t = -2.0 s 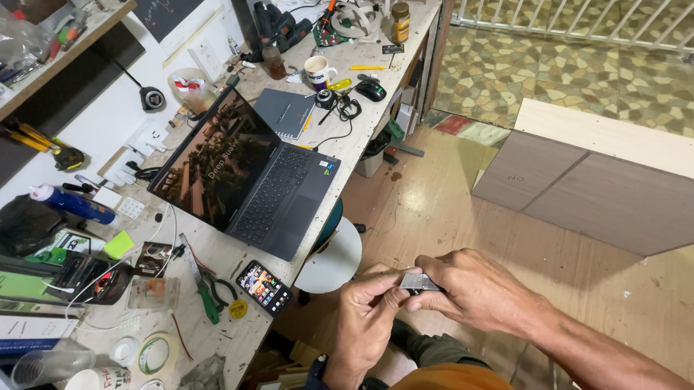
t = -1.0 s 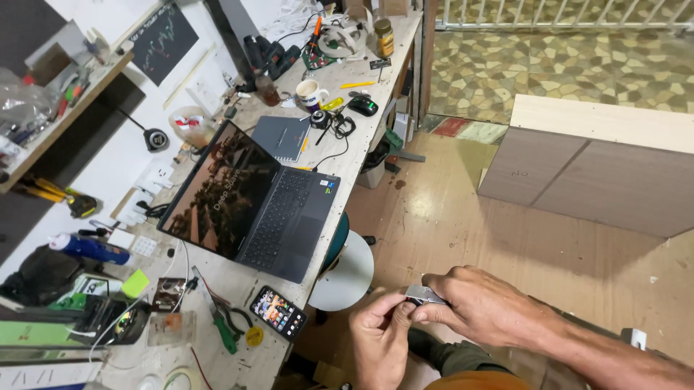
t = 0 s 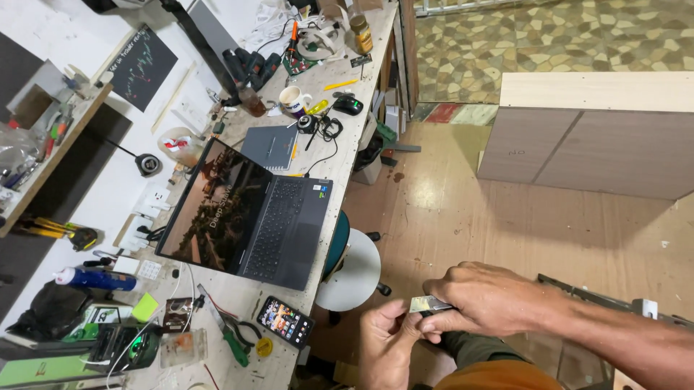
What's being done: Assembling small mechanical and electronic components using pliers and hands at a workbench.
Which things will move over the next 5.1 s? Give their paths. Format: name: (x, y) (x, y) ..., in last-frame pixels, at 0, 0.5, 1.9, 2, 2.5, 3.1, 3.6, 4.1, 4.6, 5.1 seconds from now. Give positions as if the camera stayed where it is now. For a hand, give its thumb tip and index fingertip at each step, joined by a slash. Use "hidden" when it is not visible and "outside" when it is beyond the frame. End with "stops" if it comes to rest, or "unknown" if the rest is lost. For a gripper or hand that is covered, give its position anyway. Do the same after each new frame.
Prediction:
grey utility knife: (434, 304) (441, 320) (419, 295) (427, 284) (432, 281) (434, 283) (440, 281) (450, 274) stops
small black and red switch: hidden hidden (393, 299) (388, 299) (389, 304) (398, 304) (392, 297) (400, 286) stops
left hand: (420, 309)/(435, 306) (432, 325)/(442, 340) (393, 302)/(396, 290) (387, 300)/(390, 288) (389, 303)/(390, 291) (394, 304)/(395, 289) (386, 297)/(399, 294) (396, 288)/(407, 280) (397, 288)/(407, 282) (401, 294)/(406, 272)
right hand: (420, 333)/(447, 312) (432, 358)/(450, 319) (403, 311)/(430, 312) (413, 304)/(433, 311) (397, 302)/(392, 302) (400, 310)/(409, 310) (402, 302)/(399, 302) (410, 289)/(403, 274) (410, 294)/(417, 290) (421, 289)/(412, 280)

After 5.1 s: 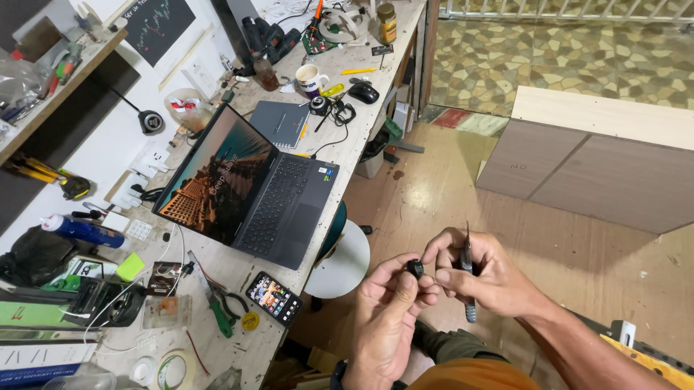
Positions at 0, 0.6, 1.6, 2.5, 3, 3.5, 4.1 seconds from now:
grey utility knife: (467, 268) (448, 269) (434, 273) (429, 268) (431, 267) (427, 266) (425, 269)
left hand: (414, 276)/(419, 257) (416, 278)/(419, 254) (412, 282)/(414, 265) (413, 279)/(408, 272) (416, 277)/(411, 270) (419, 279)/(412, 274) (421, 281)/(415, 280)
right hand: (436, 273)/(426, 264) (447, 288)/(443, 296) (434, 286)/(436, 306) (430, 279)/(430, 302) (429, 282)/(427, 298) stops

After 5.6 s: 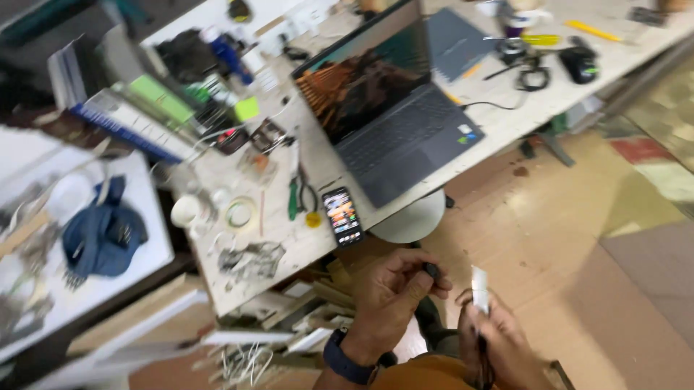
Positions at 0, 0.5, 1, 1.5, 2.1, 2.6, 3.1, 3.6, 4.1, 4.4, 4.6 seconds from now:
grey utility knife: (481, 305) (381, 300) (300, 308) (281, 234) (272, 239) stops
small black and red switch: (430, 271) (301, 347) outside (243, 381) (219, 325) (232, 328) (224, 335) (216, 343) (208, 350) (224, 348) (229, 349)
left hand: (429, 274)/(435, 261) (293, 347)/(298, 343) outside outside (217, 330)/(199, 334) (224, 334)/(196, 327) (216, 354)/(197, 349) (204, 367)/(204, 352) (212, 351)/(194, 348) (219, 355)/(218, 346) (226, 358)/(225, 342)
right hand: (469, 305)/(460, 302) (391, 308)/(376, 305) (320, 325)/(298, 306) (278, 238)/(283, 227) (235, 320)/(228, 321) (251, 328)/(244, 327) (252, 340)/(244, 337) (235, 345)/(235, 346) (238, 337)/(233, 341) (253, 305)/(255, 308) (300, 204)/(304, 204)

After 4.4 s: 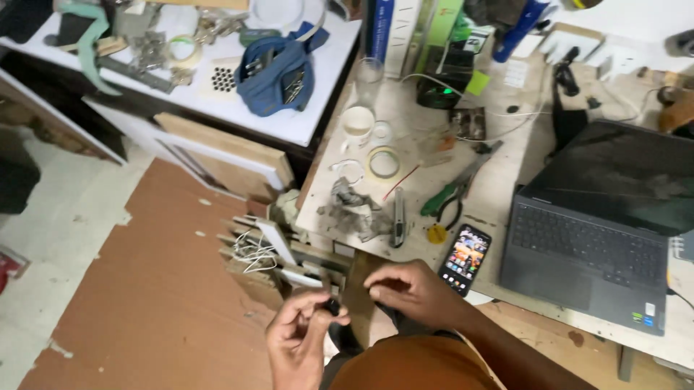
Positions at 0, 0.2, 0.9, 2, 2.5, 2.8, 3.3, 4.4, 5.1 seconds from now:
small black and red switch: (333, 307) (326, 302) (329, 296) (355, 298) (347, 324) (350, 324) (352, 322) (353, 323) (358, 323)
black-handled needle-nose pliers: (453, 203) (453, 203) (484, 208) (376, 342) (376, 358) (379, 356) (374, 354) (380, 350) (385, 346)
left hand: (326, 310)/(328, 299) (322, 311)/(323, 290) (327, 299)/(332, 282) (344, 308)/(367, 279) (337, 343)/(362, 308) (344, 342)/(362, 310) (343, 339)/(364, 308) (345, 339)/(367, 306) (351, 335)/(371, 306)
right hand: (374, 288)/(366, 286) (448, 218)/(449, 220) (482, 207)/(476, 214) (392, 362)/outside (396, 381)/outside (400, 371)/outside (391, 369)/outside (385, 370)/outside (393, 364)/outside

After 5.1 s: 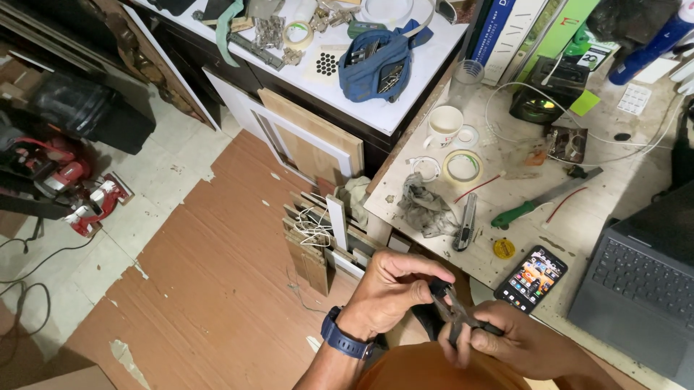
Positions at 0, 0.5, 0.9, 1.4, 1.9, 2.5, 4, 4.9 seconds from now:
small black and red switch: (438, 288) (437, 285) (436, 281) (435, 280) (435, 277) (429, 263) (441, 275) (446, 276)
black-handled needle-nose pliers: (460, 315) (460, 311) (460, 307) (459, 308) (460, 305) (471, 304) stops
left hand: (433, 293)/(451, 278) (433, 292)/(450, 275) (434, 288)/(450, 270) (430, 289)/(448, 271) (430, 285)/(447, 269) (421, 268)/(442, 251) (436, 272)/(457, 266) (442, 270)/(461, 269)
right hand: (468, 331)/(469, 366) (469, 324)/(479, 353) (466, 319)/(478, 352) (468, 326)/(460, 355) (463, 319)/(475, 352) (478, 323)/(456, 341) (485, 316)/(491, 344) (495, 312)/(492, 348)

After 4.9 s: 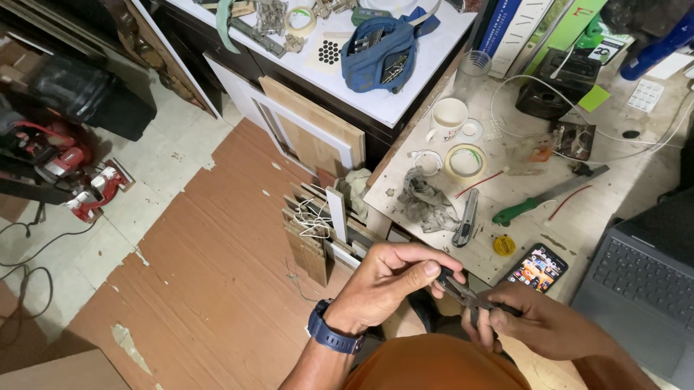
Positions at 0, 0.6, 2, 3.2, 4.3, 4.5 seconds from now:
small black and red switch: (445, 275) (445, 276) (445, 270) (449, 287) stops
black-handled needle-nose pliers: (472, 300) (472, 301) (471, 305) (477, 312) stops
left hand: (441, 270)/(460, 268) (442, 269)/(463, 271) (440, 265)/(461, 264) (443, 277)/(464, 283) (446, 280)/(460, 287) (448, 281)/(462, 287)
right hand: (493, 313)/(489, 349) (493, 318)/(486, 350) (490, 321)/(461, 348) (496, 324)/(481, 361) (496, 325)/(506, 353) (499, 325)/(509, 356)

